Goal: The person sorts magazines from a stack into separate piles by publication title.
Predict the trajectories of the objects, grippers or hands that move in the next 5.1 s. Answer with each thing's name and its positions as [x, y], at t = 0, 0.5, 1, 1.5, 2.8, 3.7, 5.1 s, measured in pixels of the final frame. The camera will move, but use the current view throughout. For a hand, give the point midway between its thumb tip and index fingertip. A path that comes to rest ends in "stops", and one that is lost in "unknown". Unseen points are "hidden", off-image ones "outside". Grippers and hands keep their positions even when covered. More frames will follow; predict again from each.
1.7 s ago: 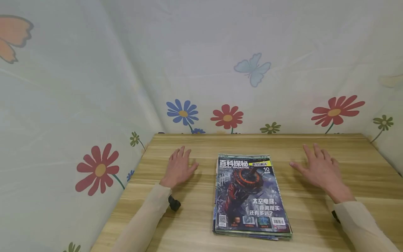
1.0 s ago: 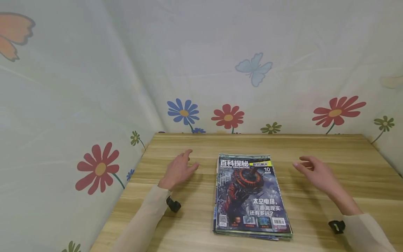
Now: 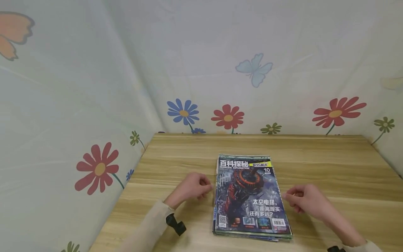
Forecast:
dark science magazine: [249, 193] [249, 193] [249, 192] [250, 192] [256, 192] [259, 189] [300, 174]
left hand: [208, 187] [211, 198] [213, 201] [214, 201] [216, 204] [225, 204] [264, 181]
right hand: [278, 194] [276, 205] [274, 210] [276, 210] [280, 209] [286, 205] [324, 186]

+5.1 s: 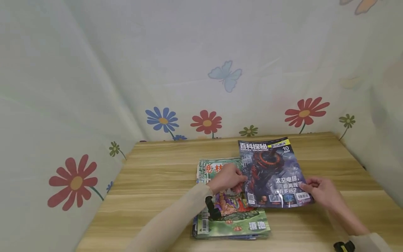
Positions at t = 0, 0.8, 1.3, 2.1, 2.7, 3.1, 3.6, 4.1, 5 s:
dark science magazine: [273, 172] [288, 166] stops
left hand: [240, 181] [258, 171] [259, 169] [260, 171] [258, 173] [248, 181] [230, 186] [209, 200] [199, 213]
right hand: [296, 182] [312, 175] [314, 173] [314, 178] [315, 179] [305, 180] [281, 191] [264, 202] [254, 212]

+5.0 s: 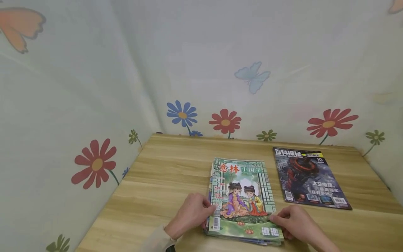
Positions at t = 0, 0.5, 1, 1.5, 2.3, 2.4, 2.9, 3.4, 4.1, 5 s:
green illustrated magazine: [243, 197] [245, 197] [248, 197] [246, 195] [224, 177] [221, 175] [206, 168] [195, 164] [183, 159] [184, 159]
left hand: [211, 210] [213, 211] [214, 208] [216, 213] [195, 199] [191, 197] [178, 188] [168, 182] [158, 176] [157, 173]
right hand: [266, 217] [268, 217] [270, 215] [267, 211] [245, 195] [242, 193] [227, 185] [215, 177] [199, 171] [196, 172]

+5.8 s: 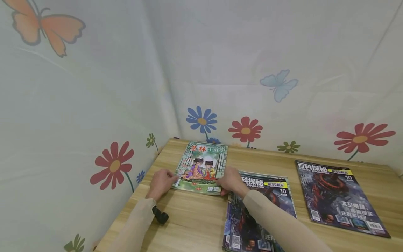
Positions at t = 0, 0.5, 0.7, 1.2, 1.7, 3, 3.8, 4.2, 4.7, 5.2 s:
dark science magazine: [261, 213] [261, 213] [261, 213] [261, 213] [261, 213] [262, 211] [267, 211] [272, 205] [281, 199] [295, 198]
left hand: [173, 176] [173, 176] [177, 176] [197, 180] [213, 201] [226, 220] [233, 225] [235, 225] [244, 222] [258, 213]
right hand: [215, 183] [218, 182] [222, 181] [236, 180] [255, 193] [286, 230] [292, 223] [293, 218] [304, 215] [319, 214]

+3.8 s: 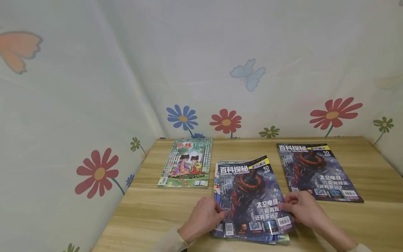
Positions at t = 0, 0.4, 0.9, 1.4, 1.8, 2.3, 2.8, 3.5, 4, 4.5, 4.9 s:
dark science magazine: [252, 196] [256, 190] [263, 183] [276, 180] [290, 178] [303, 174] [312, 171] stops
left hand: [219, 214] [221, 214] [229, 210] [241, 199] [255, 195] [269, 191] [280, 188] [288, 187] [288, 189] [287, 188] [280, 186]
right hand: [274, 204] [276, 199] [285, 195] [299, 192] [312, 190] [324, 183] [334, 177] [340, 174] [339, 178] [342, 182] [330, 183]

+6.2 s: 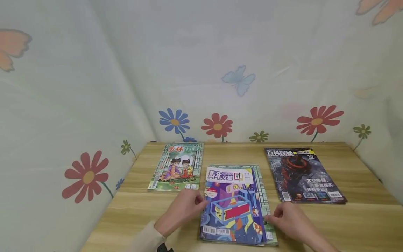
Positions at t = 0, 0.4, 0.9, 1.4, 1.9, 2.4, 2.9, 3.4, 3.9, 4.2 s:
purple illustrated magazine: [232, 203] [233, 203] [234, 203] [239, 204] [241, 203] [245, 198] [245, 191] [237, 170] [234, 163] [233, 161]
left hand: [203, 204] [201, 221] [202, 224] [215, 228] [222, 220] [223, 216] [219, 208] [211, 187] [207, 173] [208, 169]
right hand: [263, 217] [260, 219] [259, 220] [261, 220] [263, 221] [266, 215] [261, 205] [253, 182] [248, 172] [246, 167]

